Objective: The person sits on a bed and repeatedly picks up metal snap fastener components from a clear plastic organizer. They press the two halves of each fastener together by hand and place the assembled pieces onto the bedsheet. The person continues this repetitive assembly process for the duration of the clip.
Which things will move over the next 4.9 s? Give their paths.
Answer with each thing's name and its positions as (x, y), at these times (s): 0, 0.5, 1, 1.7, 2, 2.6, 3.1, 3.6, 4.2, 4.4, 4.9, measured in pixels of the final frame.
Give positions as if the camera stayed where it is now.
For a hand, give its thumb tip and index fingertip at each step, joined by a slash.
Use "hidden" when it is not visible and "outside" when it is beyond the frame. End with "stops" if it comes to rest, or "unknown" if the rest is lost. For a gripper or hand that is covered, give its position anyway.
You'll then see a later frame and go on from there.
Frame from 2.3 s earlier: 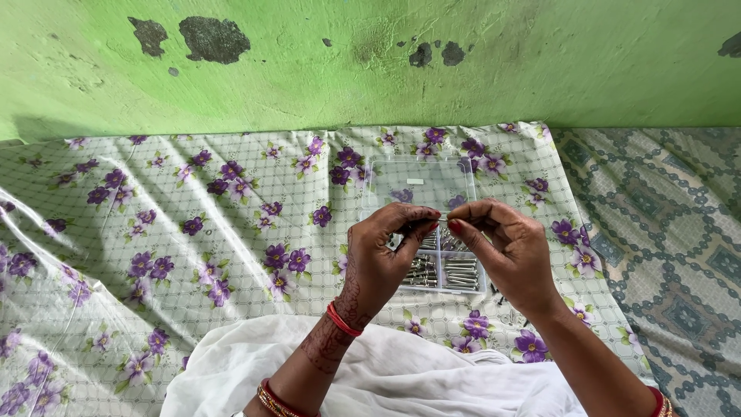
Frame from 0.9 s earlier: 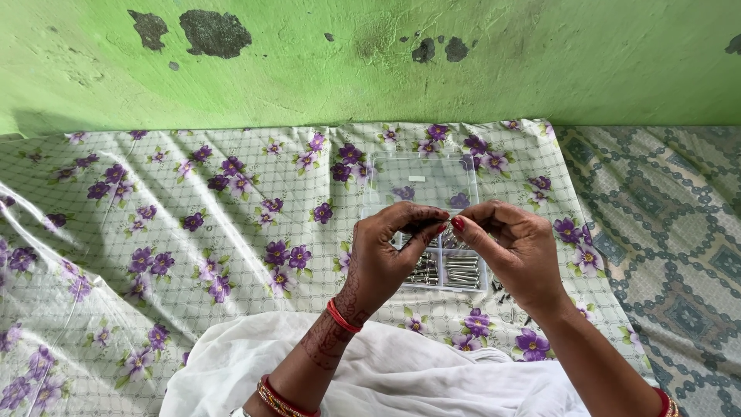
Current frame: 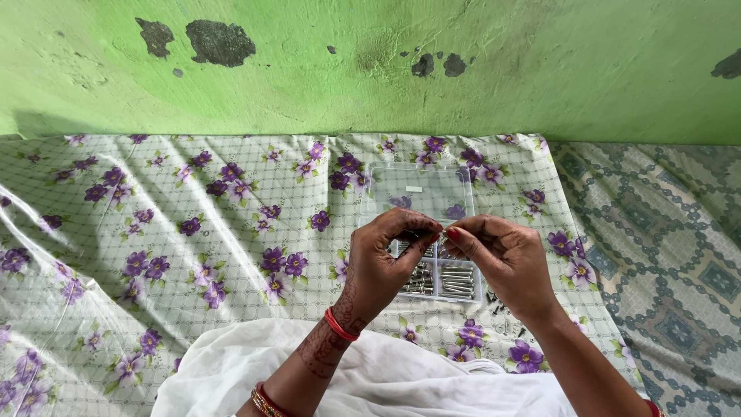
small silver screw: (443, 232) (445, 230) (468, 220) hidden hidden hidden hidden hidden hidden hidden hidden
left hand: (428, 238)/(433, 227) (432, 238)/(435, 228) (423, 225)/(426, 216) (420, 227)/(424, 218) (421, 227)/(425, 219) (422, 230)/(425, 222) (423, 231)/(425, 222) (417, 226)/(419, 217) (412, 222)/(413, 213) stops
right hand: (458, 237)/(450, 230) (460, 236)/(453, 228) (480, 225)/(483, 220) (459, 234)/(459, 231) (457, 236)/(458, 234) (461, 230)/(463, 226) (488, 232)/(468, 231) (478, 242)/(459, 240) (472, 245)/(455, 243) (469, 246)/(453, 244) (475, 243)/(454, 239)

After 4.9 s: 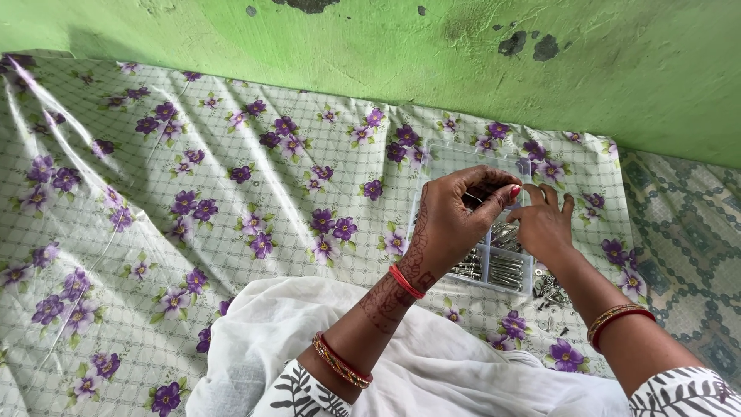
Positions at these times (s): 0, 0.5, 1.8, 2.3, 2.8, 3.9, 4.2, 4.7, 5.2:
small silver screw: hidden hidden hidden hidden (575, 203) (554, 222) stops
long thin silver screw: (475, 197) (472, 198) (493, 240) (452, 198) (495, 209) (510, 215) stops
left hand: (513, 191)/(513, 182) (511, 192)/(513, 183) (525, 244)/(528, 236) (482, 195)/(486, 188) (532, 214)/(534, 191) (536, 224)/(550, 214) (542, 221)/(548, 208) stops
right hand: (532, 233)/(509, 226) (522, 215)/(526, 212) (565, 299)/(567, 288) (564, 292)/(564, 292) (588, 210)/(582, 200) (569, 231)/(562, 220) (569, 229)/(560, 221) (572, 229)/(566, 220) (572, 230)/(566, 218)

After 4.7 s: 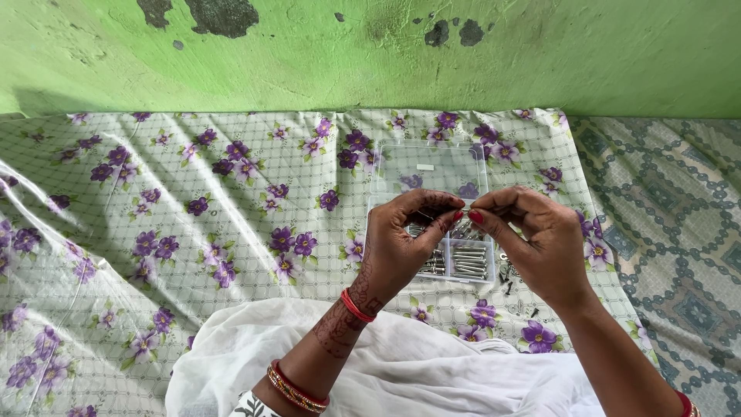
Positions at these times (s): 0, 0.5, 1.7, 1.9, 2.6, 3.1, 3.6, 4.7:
small silver screw: (465, 210) (465, 210) (465, 210) (465, 211) (462, 207) (481, 208) (464, 214) hidden
left hand: (452, 218)/(457, 205) (452, 217)/(457, 205) (451, 219)/(456, 206) (450, 217)/(454, 206) (449, 211)/(451, 200) (423, 192)/(423, 179) (416, 190)/(417, 178) (416, 194)/(417, 186)

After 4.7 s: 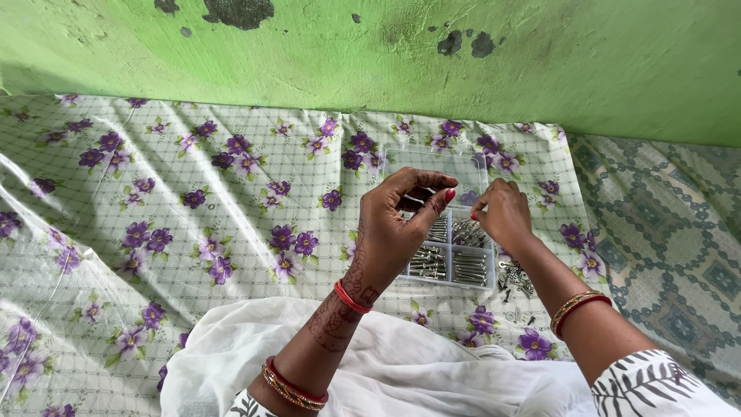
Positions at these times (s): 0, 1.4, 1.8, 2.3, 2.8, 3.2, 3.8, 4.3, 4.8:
small dark screw: hidden hidden (537, 222) (488, 226) stops
left hand: (449, 194)/(450, 185) (482, 242)/(483, 232) (487, 240)/(488, 227) (473, 231)/(479, 221) (475, 230)/(480, 219) (475, 230)/(480, 219) (476, 229)/(481, 218) (477, 229)/(479, 219) (481, 232)/(481, 223)
right hand: (476, 217)/(476, 216) (535, 270)/(527, 265) (547, 231)/(538, 223) (502, 228)/(494, 223) (495, 237)/(487, 225) (498, 236)/(489, 225) stops

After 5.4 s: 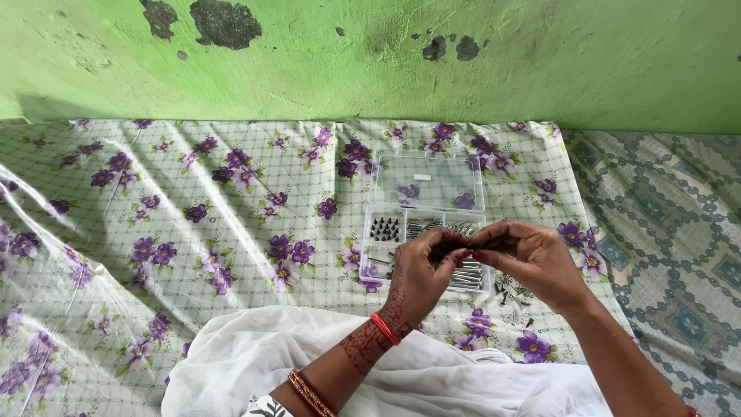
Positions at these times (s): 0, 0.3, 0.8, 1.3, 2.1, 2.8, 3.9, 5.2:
small dark screw: (470, 247) (468, 241) (465, 236) (392, 231) hidden hidden hidden hidden
left hand: (459, 252)/(463, 243) (458, 247)/(458, 237) (457, 242)/(457, 232) (385, 227)/(395, 226) (382, 248)/(377, 262) (400, 249)/(402, 251) (435, 245)/(436, 240) (458, 245)/(459, 234)
right hand: (482, 256)/(476, 242) (481, 249)/(475, 237) (479, 249)/(474, 235) (503, 231)/(500, 217) (533, 221)/(530, 209) (531, 293)/(538, 277) (518, 264)/(516, 266) (475, 247)/(474, 234)

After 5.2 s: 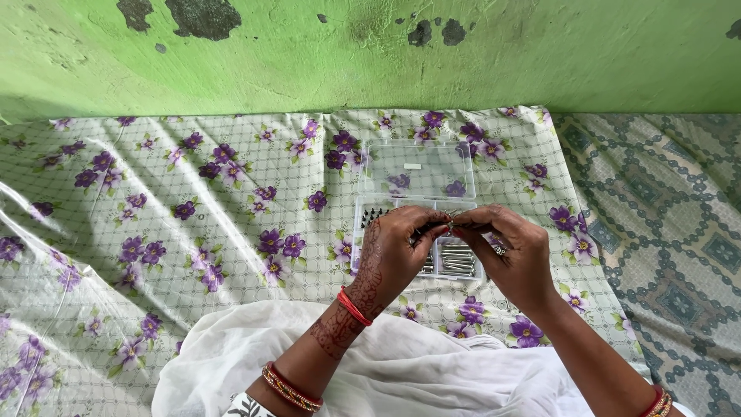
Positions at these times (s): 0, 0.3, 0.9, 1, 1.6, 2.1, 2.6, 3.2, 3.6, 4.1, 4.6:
small metal screw: (450, 220) (452, 224) (452, 221) (451, 221) (452, 215) (471, 192) (491, 226) (504, 256) (520, 253) hidden hidden
left hand: (443, 231)/(444, 220) (440, 231)/(442, 217) (437, 229)/(443, 214) (438, 228)/(442, 214) (438, 226)/(443, 210) (457, 201)/(458, 183) (470, 231)/(476, 212) (488, 265)/(488, 247) (503, 256)/(499, 240) (421, 194)/(421, 192) (402, 206)/(404, 204)
right hand: (459, 232)/(458, 219) (459, 231)/(457, 220) (458, 228)/(457, 217) (459, 227)/(456, 218) (464, 222)/(460, 210) (486, 204)/(481, 192) (512, 246)/(508, 218) (522, 268)/(518, 239) (550, 270)/(543, 241) (554, 250)/(552, 234) (582, 238)/(577, 229)

